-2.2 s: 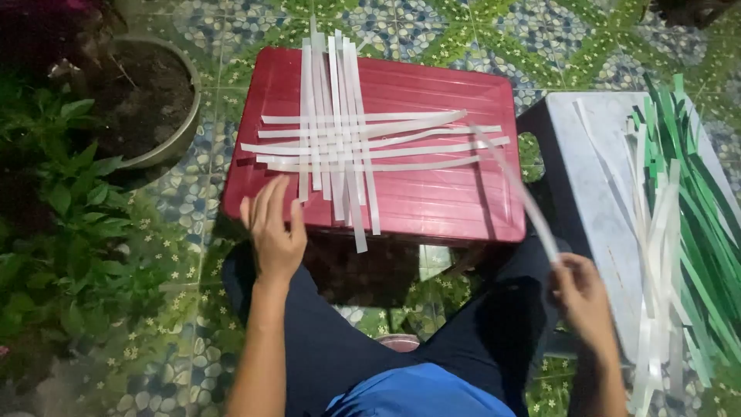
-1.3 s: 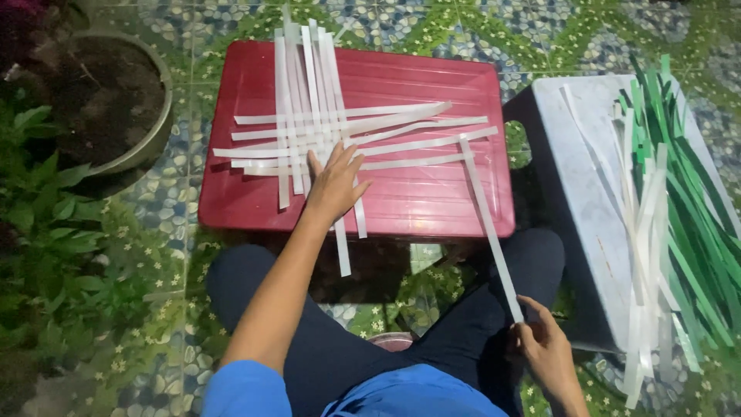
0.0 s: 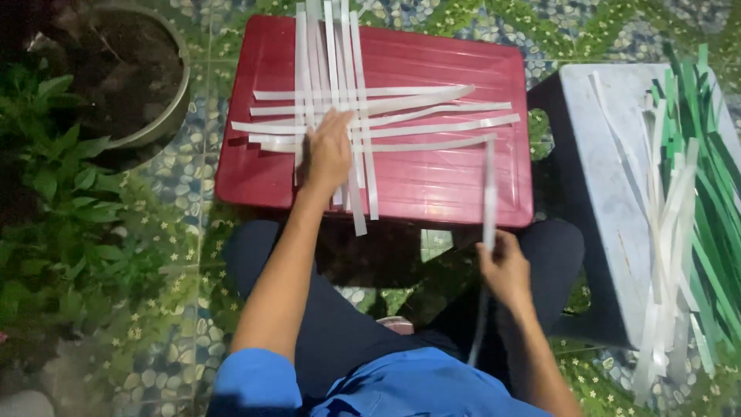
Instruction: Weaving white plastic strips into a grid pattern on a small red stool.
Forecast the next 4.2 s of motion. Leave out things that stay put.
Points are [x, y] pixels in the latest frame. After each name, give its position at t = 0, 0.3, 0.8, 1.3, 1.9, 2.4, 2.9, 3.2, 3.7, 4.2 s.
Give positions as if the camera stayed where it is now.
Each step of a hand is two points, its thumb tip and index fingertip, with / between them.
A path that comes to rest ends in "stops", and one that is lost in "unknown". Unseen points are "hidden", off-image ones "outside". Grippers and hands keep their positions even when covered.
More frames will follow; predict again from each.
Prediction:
white plastic strip: [487, 243] [544, 229] [496, 247] [462, 238] [427, 230] [426, 230] [424, 229] [423, 227] [421, 225] [418, 216]
left hand: [344, 131]/[354, 115] [344, 132]/[346, 119] [349, 148]/[360, 138] [349, 149]/[364, 140] [351, 149]/[364, 141] [349, 149]/[364, 139] [347, 98]/[359, 103] [369, 118]/[382, 107] [375, 130]/[380, 112] [373, 129]/[380, 112]
right hand: [480, 245]/[493, 234] [544, 230]/[544, 226] [496, 252]/[497, 227] [461, 239]/[461, 210] [426, 222]/[420, 195] [425, 221]/[420, 191] [416, 220]/[418, 200] [411, 209]/[420, 207] [389, 139]/[391, 140] [390, 132]/[392, 129]

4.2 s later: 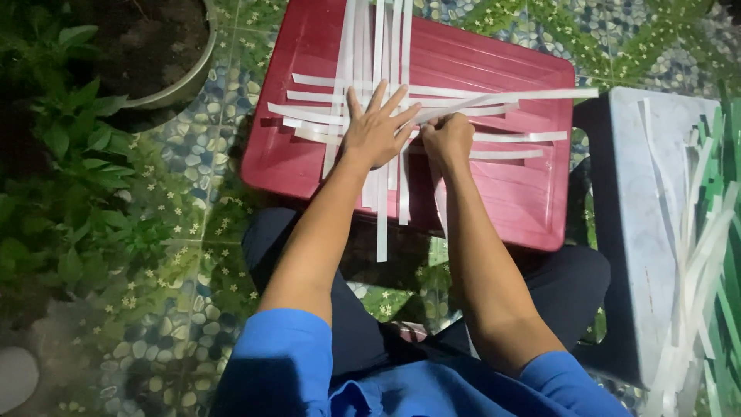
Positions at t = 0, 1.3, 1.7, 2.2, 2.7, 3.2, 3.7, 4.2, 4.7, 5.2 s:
white plastic strip: [443, 220] hidden [414, 231] [426, 226] [426, 218] stops
right hand: [426, 129]/[429, 126] [428, 137]/[431, 132] [417, 141]/[419, 133] [434, 119]/[432, 111] [439, 100]/[443, 90] [448, 105]/[466, 87] [459, 85]/[454, 81] [437, 96]/[439, 92] [422, 112]/[437, 98] [418, 110]/[430, 100]

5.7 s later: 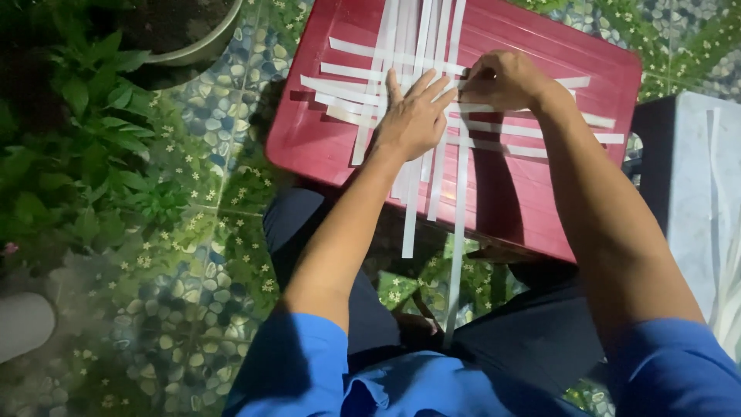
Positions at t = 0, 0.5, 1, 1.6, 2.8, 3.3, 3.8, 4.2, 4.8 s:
white plastic strip: [460, 213] [462, 210] [462, 210] [462, 209] [462, 207] [462, 207] [462, 207] [462, 207] [456, 197]
left hand: [441, 112]/[455, 90] [441, 113]/[456, 90] [440, 113]/[455, 91] [441, 111]/[455, 91] [441, 109]/[456, 78] [442, 109]/[455, 79] [444, 108]/[451, 68] [445, 107]/[447, 66] [445, 108]/[446, 65]
right hand: [465, 95]/[473, 87] [466, 92]/[470, 79] [466, 93]/[467, 76] [467, 95]/[467, 87] [486, 65]/[479, 63] [484, 65]/[478, 70] [480, 65]/[478, 75] [482, 141]/[484, 125] [455, 184]/[458, 158]

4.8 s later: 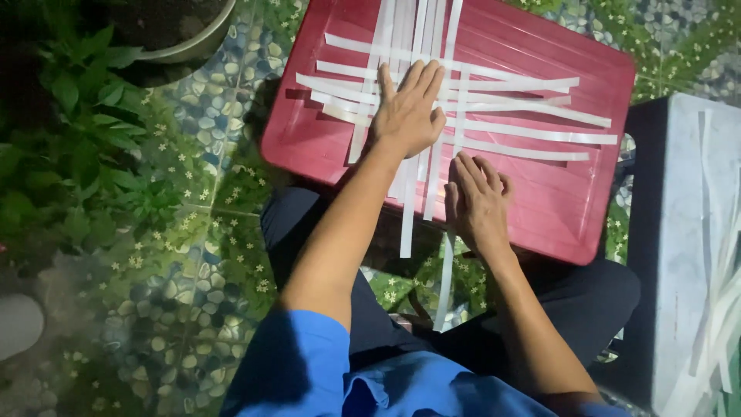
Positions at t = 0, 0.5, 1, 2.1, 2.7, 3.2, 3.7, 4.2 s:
white plastic strip: [453, 197] [455, 188] [448, 165] [460, 133] [461, 123] [461, 124] [469, 125] [456, 123]
right hand: [451, 184]/[455, 158] [453, 192]/[462, 165] [444, 165]/[449, 148] [450, 161]/[473, 123] [463, 147]/[486, 81] [455, 114]/[470, 50] [475, 148]/[461, 62] [460, 150]/[456, 67]

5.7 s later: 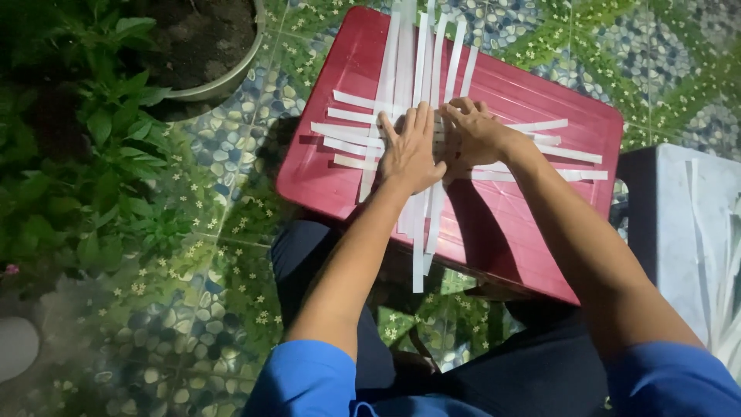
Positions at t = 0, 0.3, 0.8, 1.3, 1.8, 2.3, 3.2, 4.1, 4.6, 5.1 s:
left hand: [441, 163]/[430, 109] [442, 163]/[430, 112] [443, 164]/[432, 111] [443, 171]/[432, 115] [446, 164]/[436, 111] [444, 160]/[430, 112] [454, 151]/[428, 111] [455, 154]/[431, 112] [458, 153]/[435, 112] [458, 150]/[447, 112]
right hand: [464, 167]/[441, 113] [451, 174]/[440, 115] [466, 156]/[442, 118] [456, 167]/[438, 116] [466, 160]/[446, 123] [455, 162]/[440, 117] [444, 195]/[466, 119] [445, 197]/[452, 119] [447, 199]/[451, 119] [446, 189]/[452, 107]

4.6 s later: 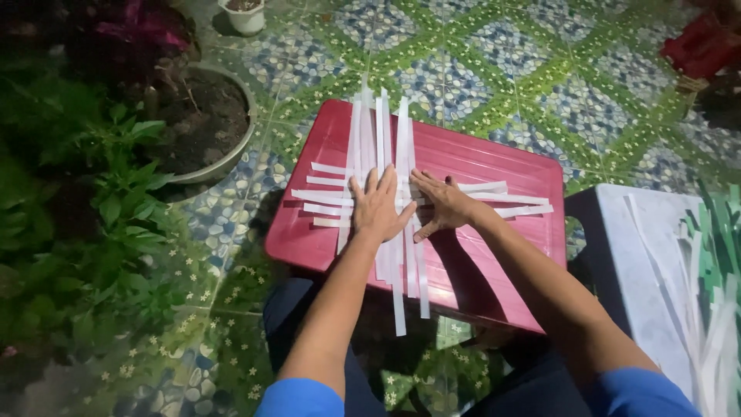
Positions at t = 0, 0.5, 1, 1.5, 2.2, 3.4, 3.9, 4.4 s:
left hand: [417, 204]/[395, 172] [417, 201]/[404, 172] [416, 202]/[402, 171] [416, 202]/[402, 171] [414, 203]/[403, 172] [416, 212]/[406, 181] [417, 211]/[408, 180] [412, 215]/[402, 191]
right hand: [415, 245]/[411, 177] [413, 236]/[410, 168] [409, 233]/[407, 167] [409, 234]/[409, 168] [425, 239]/[415, 175] [412, 244]/[409, 172] [415, 243]/[410, 172] [410, 234]/[400, 159]

